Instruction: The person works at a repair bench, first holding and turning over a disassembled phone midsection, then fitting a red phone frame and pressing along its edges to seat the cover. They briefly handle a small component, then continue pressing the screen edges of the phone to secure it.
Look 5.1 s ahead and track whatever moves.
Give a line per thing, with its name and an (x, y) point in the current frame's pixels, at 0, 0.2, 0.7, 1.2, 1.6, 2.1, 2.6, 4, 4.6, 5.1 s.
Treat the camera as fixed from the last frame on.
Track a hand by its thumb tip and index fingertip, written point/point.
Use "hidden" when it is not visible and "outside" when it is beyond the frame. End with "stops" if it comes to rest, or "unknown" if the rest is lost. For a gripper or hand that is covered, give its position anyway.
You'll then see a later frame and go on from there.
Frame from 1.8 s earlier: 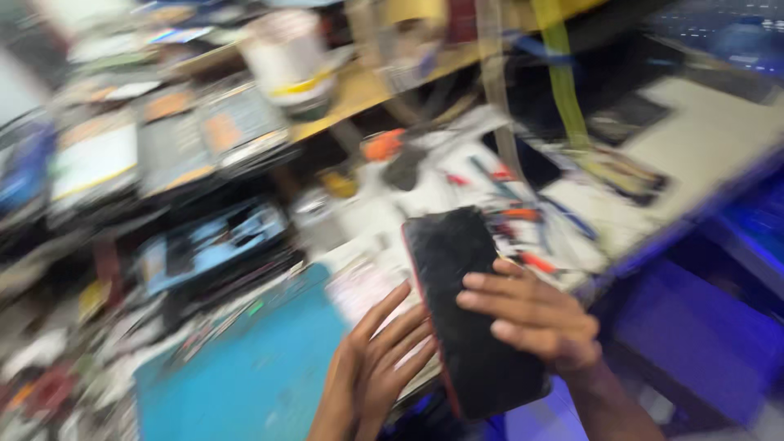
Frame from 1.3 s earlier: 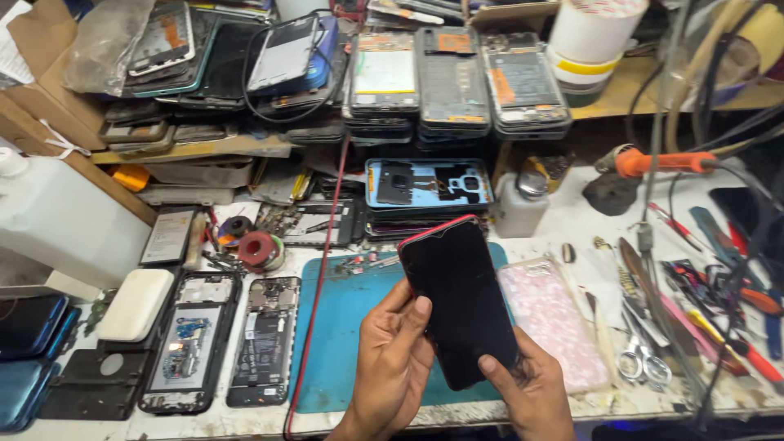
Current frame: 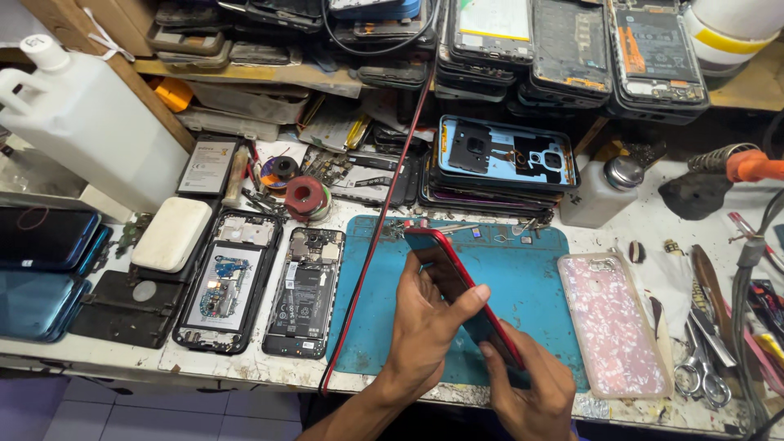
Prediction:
right hand: (486, 344)/(498, 322) (490, 344)/(503, 321) (494, 344)/(509, 321) (491, 345)/(507, 321) (484, 352)/(503, 324) (472, 363)/(498, 328) stops

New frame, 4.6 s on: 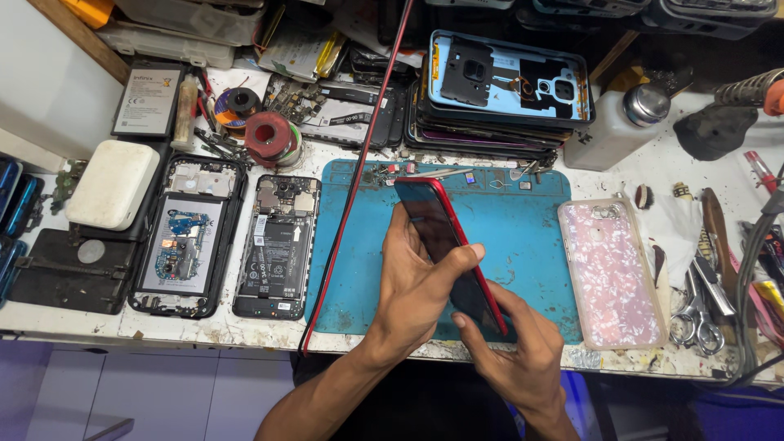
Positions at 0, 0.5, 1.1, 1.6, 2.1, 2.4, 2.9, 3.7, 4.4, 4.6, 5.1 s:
left hand: (476, 249)/(450, 207) (476, 249)/(450, 207) (475, 250)/(450, 208) (486, 255)/(446, 211) (491, 259)/(446, 214) (487, 256)/(445, 212) stops
right hand: (458, 316)/(485, 281) (458, 316)/(484, 283) (458, 315)/(484, 282) (460, 316)/(488, 284) (464, 315)/(491, 284) (461, 315)/(489, 283) (486, 313)/(496, 273) (486, 319)/(495, 272) (483, 320)/(494, 275) stops

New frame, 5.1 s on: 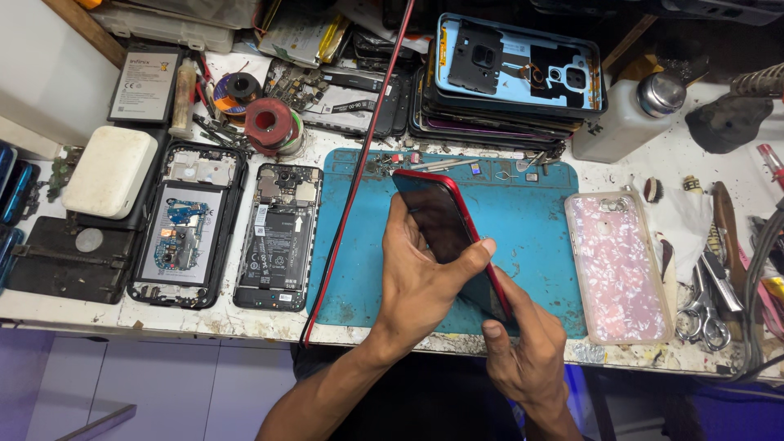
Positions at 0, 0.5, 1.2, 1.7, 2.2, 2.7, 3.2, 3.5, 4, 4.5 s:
left hand: (490, 246)/(449, 197) (490, 246)/(449, 197) (400, 211)/(442, 182) (492, 244)/(460, 194) (498, 242)/(454, 195) (449, 208)/(451, 192) (425, 183)/(437, 184) (432, 185)/(440, 182) (426, 183)/(437, 183) (424, 184)/(435, 181)
right hand: (483, 315)/(497, 267) (481, 315)/(497, 268) (490, 305)/(506, 263) (478, 302)/(507, 261) (472, 305)/(500, 264) (473, 281)/(507, 243) (473, 270)/(495, 241) (474, 273)/(499, 245) (474, 279)/(495, 245) (471, 279)/(492, 245)

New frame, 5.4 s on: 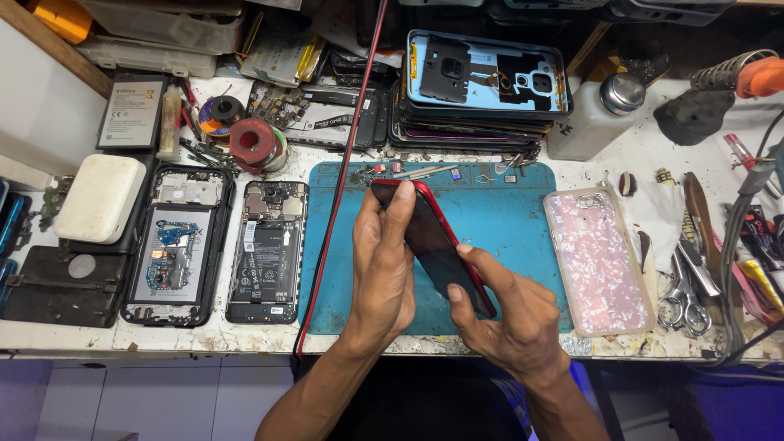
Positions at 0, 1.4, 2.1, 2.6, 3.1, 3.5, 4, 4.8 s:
red smartphone: (435, 245) (407, 249) (447, 345) (432, 342) (419, 352) (329, 283) (314, 270) (428, 279)
pink glitter phone case: (598, 261) (598, 261) (598, 261) (598, 261) (598, 261) (598, 261) (589, 249) (502, 240)
left hand: (401, 192)/(412, 193) (385, 229)/(443, 227) (432, 334)/(464, 326) (422, 302)/(432, 329) (381, 339)/(411, 315) (378, 285)/(375, 274) (352, 279)/(344, 249) (451, 302)/(453, 295)
right hand: (455, 282)/(474, 246) (460, 333)/(459, 297) (503, 310)/(506, 266) (503, 293)/(492, 266) (497, 320)/(504, 299) (525, 257)/(507, 249) (564, 290)/(582, 280) (534, 296)/(540, 258)

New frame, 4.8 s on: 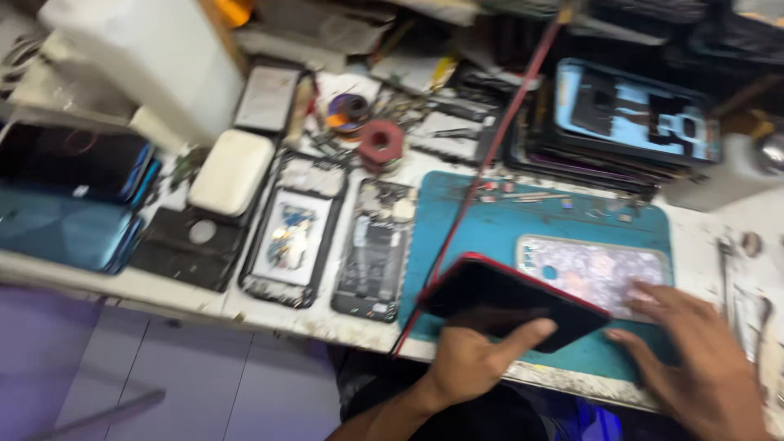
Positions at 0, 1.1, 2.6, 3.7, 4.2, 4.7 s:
red smartphone: (514, 303) (420, 306) (412, 356) (421, 321) (421, 313) (422, 309)
pink glitter phone case: (593, 277) (674, 287) (589, 304) (604, 311) outside outside
left hand: (540, 331)/(538, 324) (463, 328)/(463, 292) (442, 374)/(443, 345) (455, 339)/(456, 309) (458, 325)/(457, 301) (459, 317)/(455, 292)
right hand: (617, 340)/(633, 302) (686, 336)/(745, 278) (580, 356)/(625, 297) (606, 364)/(630, 291) (783, 204)/outside outside

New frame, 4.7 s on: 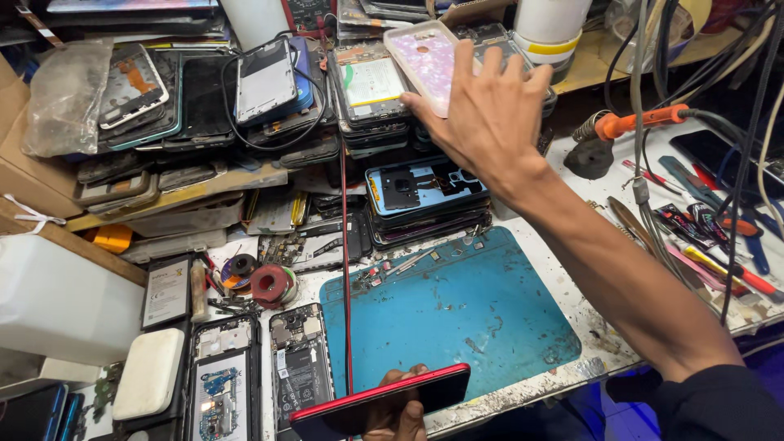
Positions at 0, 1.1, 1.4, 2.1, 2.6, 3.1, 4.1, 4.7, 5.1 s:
red smartphone: (381, 403) (380, 422) (392, 422) (406, 436) outside (404, 430) (389, 378) (396, 367) (393, 356)
metal SIM ejector pin: (457, 250) hidden hidden (477, 371) (481, 381) (478, 380) (450, 359) (466, 329) (486, 306)
left hand: (415, 392)/(402, 371) (425, 424)/(415, 393) (437, 422)/(427, 390) (458, 422)/(450, 393) (461, 427)/(453, 400) (452, 422)/(444, 395) (411, 366)/(388, 335) (421, 359)/(400, 328) (425, 352)/(406, 320)
right hand: (405, 100)/(469, 51) (471, 247)/(468, 239) (466, 255)/(469, 246) (487, 376)/(487, 362) (493, 383)/(495, 368) (491, 379)/(493, 365) (457, 361)/(462, 359) (473, 329)/(466, 325) (470, 367)/(464, 360)

